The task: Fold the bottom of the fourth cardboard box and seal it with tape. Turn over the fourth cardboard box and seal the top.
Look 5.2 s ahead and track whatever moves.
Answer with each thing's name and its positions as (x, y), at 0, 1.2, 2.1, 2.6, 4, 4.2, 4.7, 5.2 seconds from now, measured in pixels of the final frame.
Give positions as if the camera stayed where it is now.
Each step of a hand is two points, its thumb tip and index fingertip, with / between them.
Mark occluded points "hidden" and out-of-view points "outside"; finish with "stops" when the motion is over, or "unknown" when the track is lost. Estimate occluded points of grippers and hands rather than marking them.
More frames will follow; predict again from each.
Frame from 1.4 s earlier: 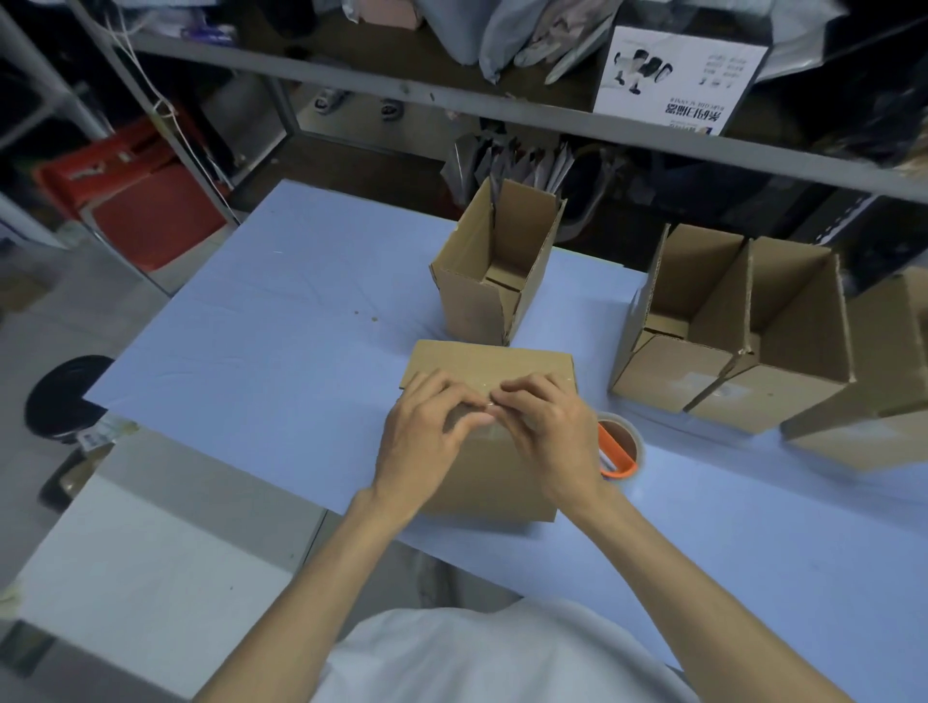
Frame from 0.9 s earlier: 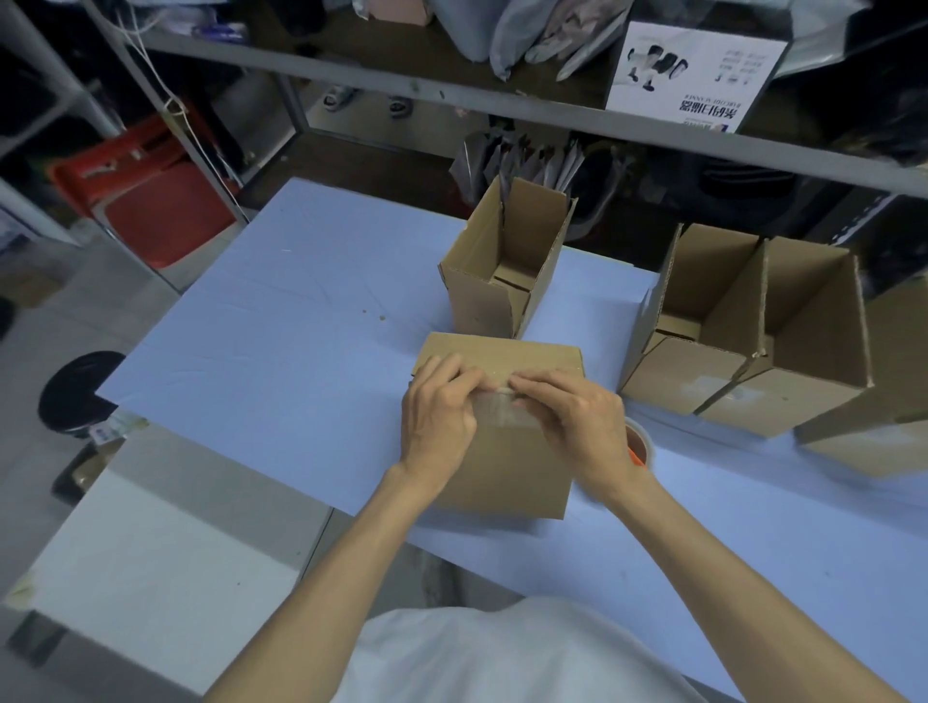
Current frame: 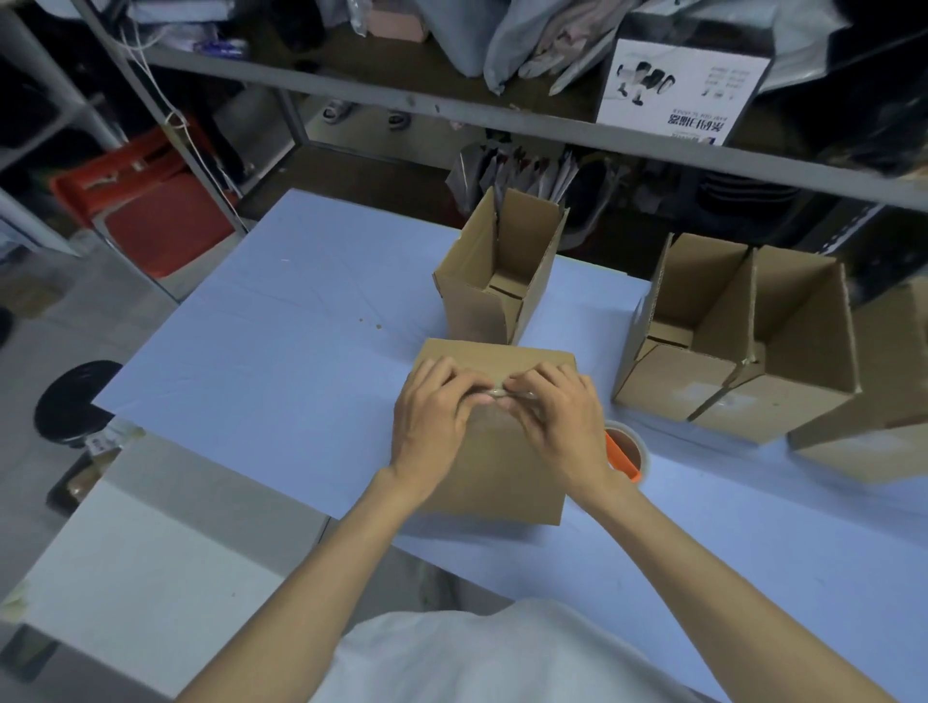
brown cardboard box: (493, 431) (527, 417) (535, 401) (458, 467) (448, 439) (448, 436) (421, 436) (423, 436)
orange and blue tape dispenser: (622, 455) (622, 455) (622, 455) (622, 455) (622, 455) (622, 455) (598, 428) (625, 469)
left hand: (487, 389)/(486, 385) (455, 406)/(470, 406) (496, 418)/(518, 404) (524, 375)/(498, 392) (521, 401)/(527, 395) (528, 417)/(506, 373) (486, 473)/(483, 390) (529, 416)/(549, 408)
right hand: (499, 395)/(511, 389) (600, 354)/(603, 339) (583, 398)/(570, 356) (555, 383)/(551, 387) (519, 447)/(520, 457) (550, 448)/(543, 457) (588, 457)/(596, 438) (593, 482)/(614, 475)

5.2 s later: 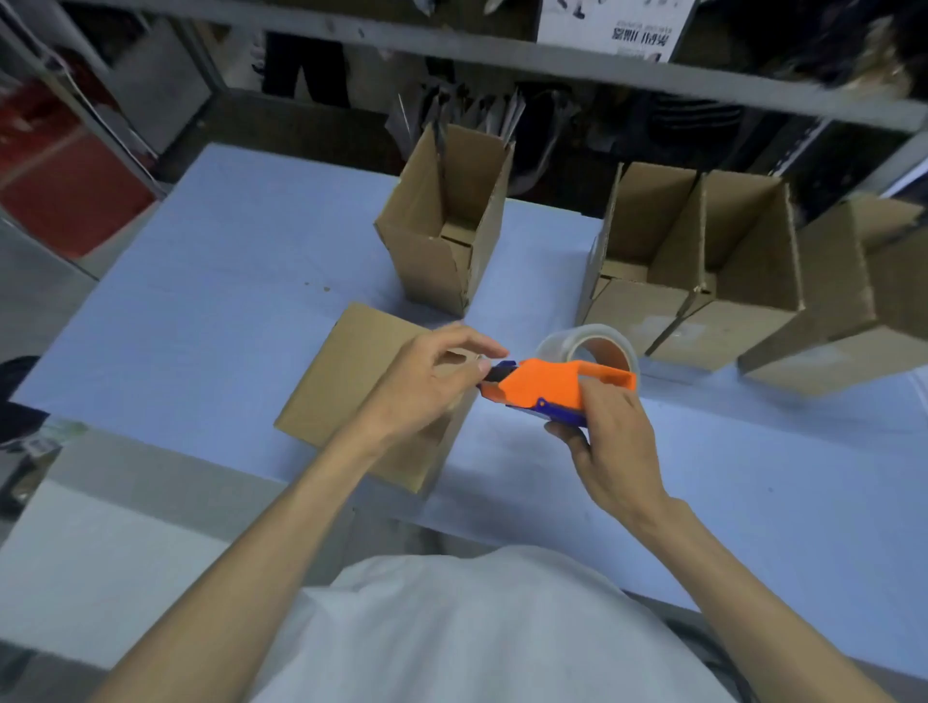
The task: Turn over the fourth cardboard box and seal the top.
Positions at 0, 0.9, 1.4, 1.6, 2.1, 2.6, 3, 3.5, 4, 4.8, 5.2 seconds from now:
orange and blue tape dispenser: (563, 384) (531, 417) (514, 421) (539, 443) (525, 446) (514, 452) (506, 452) (525, 418) (546, 393) (537, 410) (536, 405)
left hand: (485, 361)/(505, 351) (468, 390)/(473, 400) (441, 389)/(444, 395) (440, 393)/(432, 401) (438, 409)/(428, 411) (435, 418)/(424, 421) (435, 417)/(382, 408) (434, 419)/(410, 404) (447, 427)/(432, 400) (480, 368)/(490, 389) (482, 375)/(488, 383)
right hand: (556, 421)/(575, 413) (528, 455)/(546, 410) (505, 461)/(524, 409) (530, 479)/(548, 431) (519, 477)/(540, 436) (509, 482)/(531, 440) (505, 480)/(526, 447) (522, 444)/(547, 421) (529, 425)/(555, 377) (521, 455)/(538, 380) (520, 452)/(538, 373)

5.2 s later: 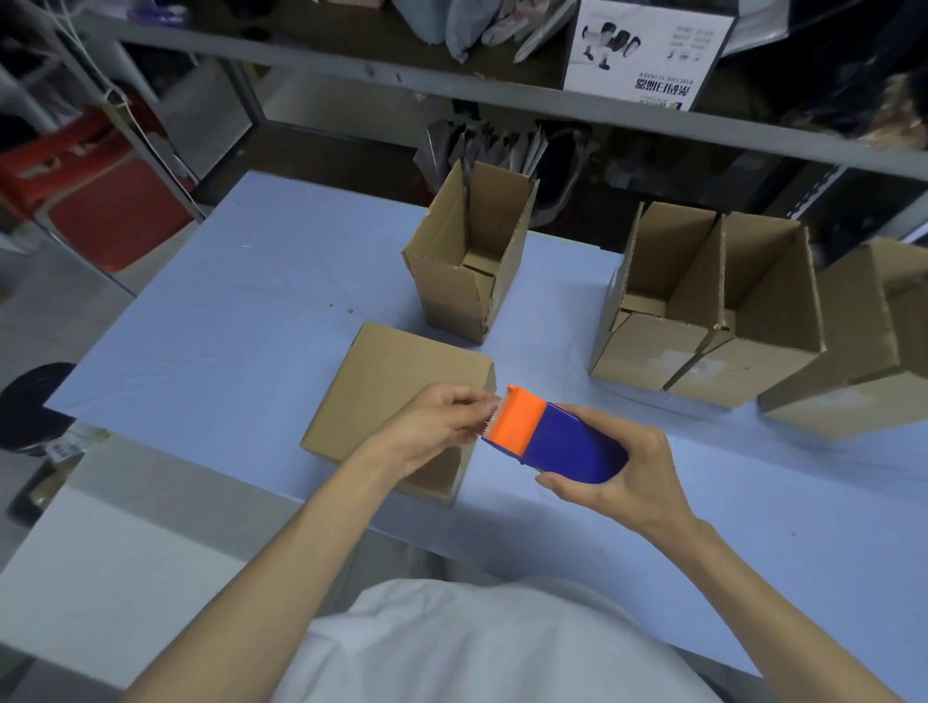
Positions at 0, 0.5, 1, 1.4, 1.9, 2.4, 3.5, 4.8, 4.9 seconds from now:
brown cardboard box: (399, 406) (399, 406) (399, 406) (399, 406) (399, 406) (401, 410) (414, 402) (471, 394) (475, 393)
orange and blue tape dispenser: (555, 436) (542, 441) (542, 435) (575, 437) (557, 426) (545, 427) (571, 417) (594, 432) (594, 432)
left hand: (502, 403)/(507, 412) (479, 410)/(484, 412) (468, 403)/(477, 406) (449, 391)/(449, 396) (446, 396)/(447, 394) (451, 397)/(425, 364) (478, 413)/(483, 364) (464, 409)/(451, 394) (468, 409)/(458, 393)
right hand: (538, 482)/(557, 404) (527, 485)/(544, 409) (530, 484)/(542, 411) (568, 472)/(576, 421) (549, 458)/(565, 405) (540, 457)/(551, 411) (559, 444)/(565, 396) (488, 392)/(559, 329) (474, 395)/(565, 329)

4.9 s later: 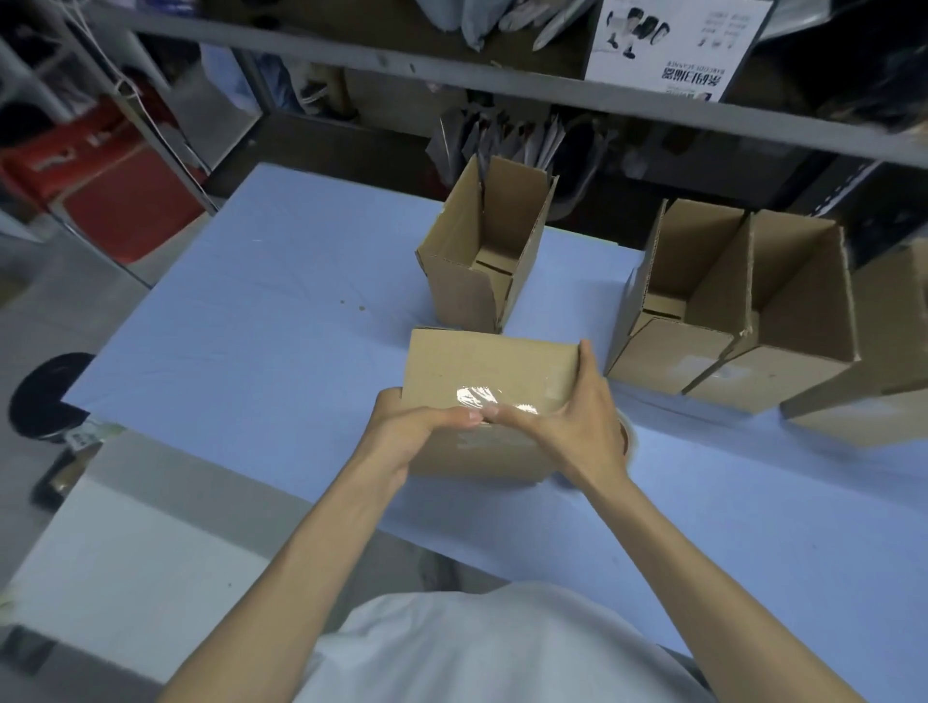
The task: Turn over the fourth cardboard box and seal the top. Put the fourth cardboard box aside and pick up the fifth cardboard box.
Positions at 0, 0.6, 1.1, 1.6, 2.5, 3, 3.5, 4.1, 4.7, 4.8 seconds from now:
brown cardboard box: (490, 404) (484, 407) (476, 404) (474, 395) (471, 387) (485, 407) (546, 376) (589, 296) (587, 253) (584, 255)
left hand: (483, 418)/(472, 400) (474, 402)/(456, 383) (452, 370)/(413, 359) (467, 369)/(452, 389) (444, 409)/(451, 354) (410, 339)/(413, 321) (497, 354)/(487, 363) (551, 259)/(548, 230) (550, 228)/(550, 222) (547, 233)/(550, 217)
right hand: (489, 404)/(584, 334) (502, 391)/(579, 338) (498, 393)/(522, 338) (485, 387)/(493, 384) (471, 387)/(500, 361) (525, 380)/(540, 353) (589, 367)/(613, 323) (627, 295)/(651, 231) (627, 249)/(633, 215) (623, 259)/(629, 226)

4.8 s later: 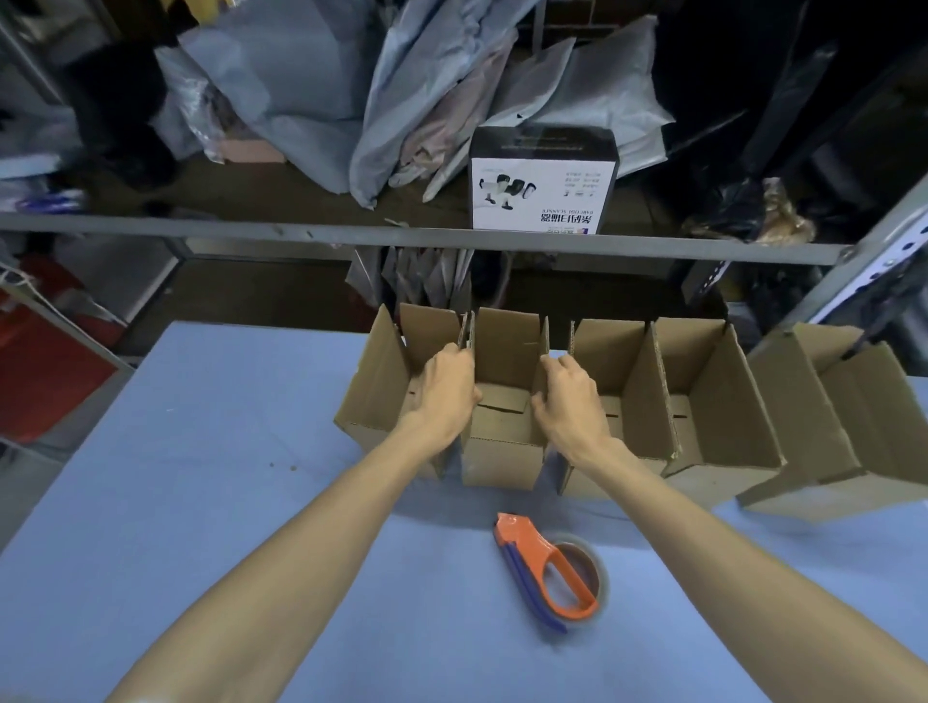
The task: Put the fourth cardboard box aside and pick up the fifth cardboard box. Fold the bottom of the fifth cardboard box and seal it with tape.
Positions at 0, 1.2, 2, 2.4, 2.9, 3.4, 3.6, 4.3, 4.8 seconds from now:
brown cardboard box: (506, 399) (519, 406) stops
brown cardboard box: (402, 388) (410, 399) (347, 597) (378, 651) (371, 641) (393, 645) (388, 623) (373, 633) (370, 643)
orange and blue tape dispenser: (551, 571) (551, 571) (551, 571) (551, 571) (551, 571) (551, 571) (551, 571) (547, 559) (576, 583)
left hand: (465, 384)/(466, 365) (405, 466)/(416, 435) (336, 492)/(340, 443) (375, 596)/(359, 525) (396, 531)/(390, 511) (464, 568)/(467, 566) (475, 578)/(486, 559) (463, 594)/(430, 535) (495, 582)/(517, 575)
right hand: (545, 394)/(543, 359) (538, 434)/(537, 399) (351, 540)/(359, 547) (407, 543)/(428, 530) (434, 545)/(434, 541) (466, 587)/(486, 613) (477, 618)/(491, 654) (543, 596)/(553, 560) (585, 629)/(592, 620)

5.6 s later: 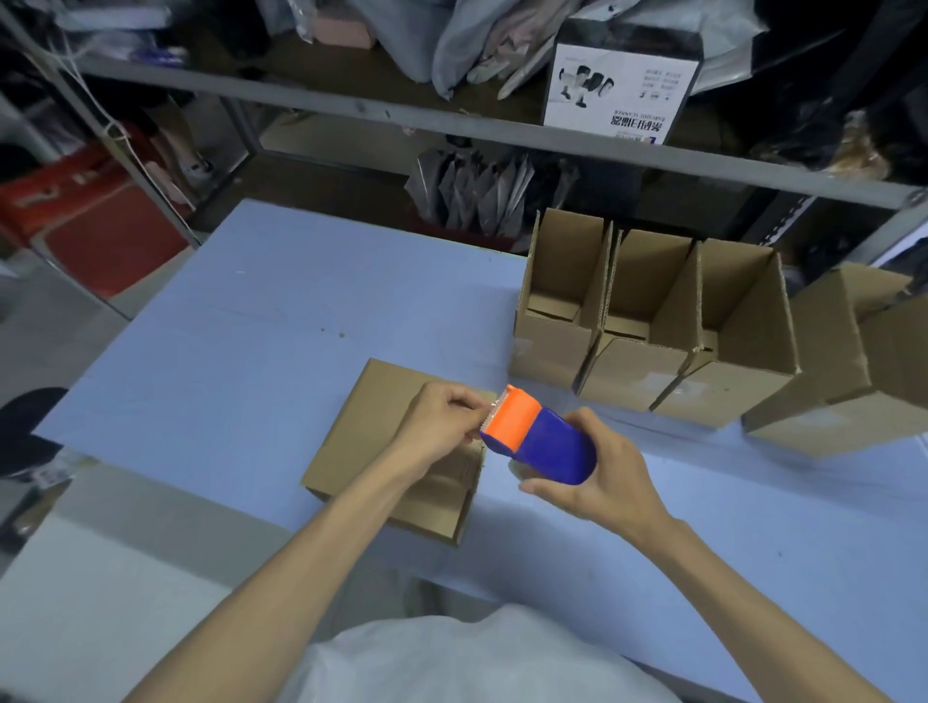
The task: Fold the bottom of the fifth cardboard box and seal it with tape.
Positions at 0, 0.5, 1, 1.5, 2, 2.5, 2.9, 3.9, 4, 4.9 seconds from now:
orange and blue tape dispenser: (538, 436) (559, 456) (577, 463) (568, 452) (565, 455) (518, 457) (608, 464) (589, 432) (588, 430) (568, 438)
left hand: (486, 412)/(490, 417) (476, 424)/(472, 429) (456, 421)/(447, 426) (458, 423)/(450, 429) (459, 428)/(413, 425) (463, 441)/(457, 433) (462, 436)/(457, 430) (525, 392)/(538, 411) (526, 412)/(546, 416) (498, 420)/(499, 422)
right hand: (517, 483)/(553, 432) (547, 501)/(569, 455) (568, 507)/(591, 453) (563, 485)/(574, 432) (559, 485)/(571, 437) (519, 475)/(542, 450) (536, 470)/(537, 460) (567, 474)/(581, 400) (565, 473)/(582, 396) (553, 484)/(561, 404)

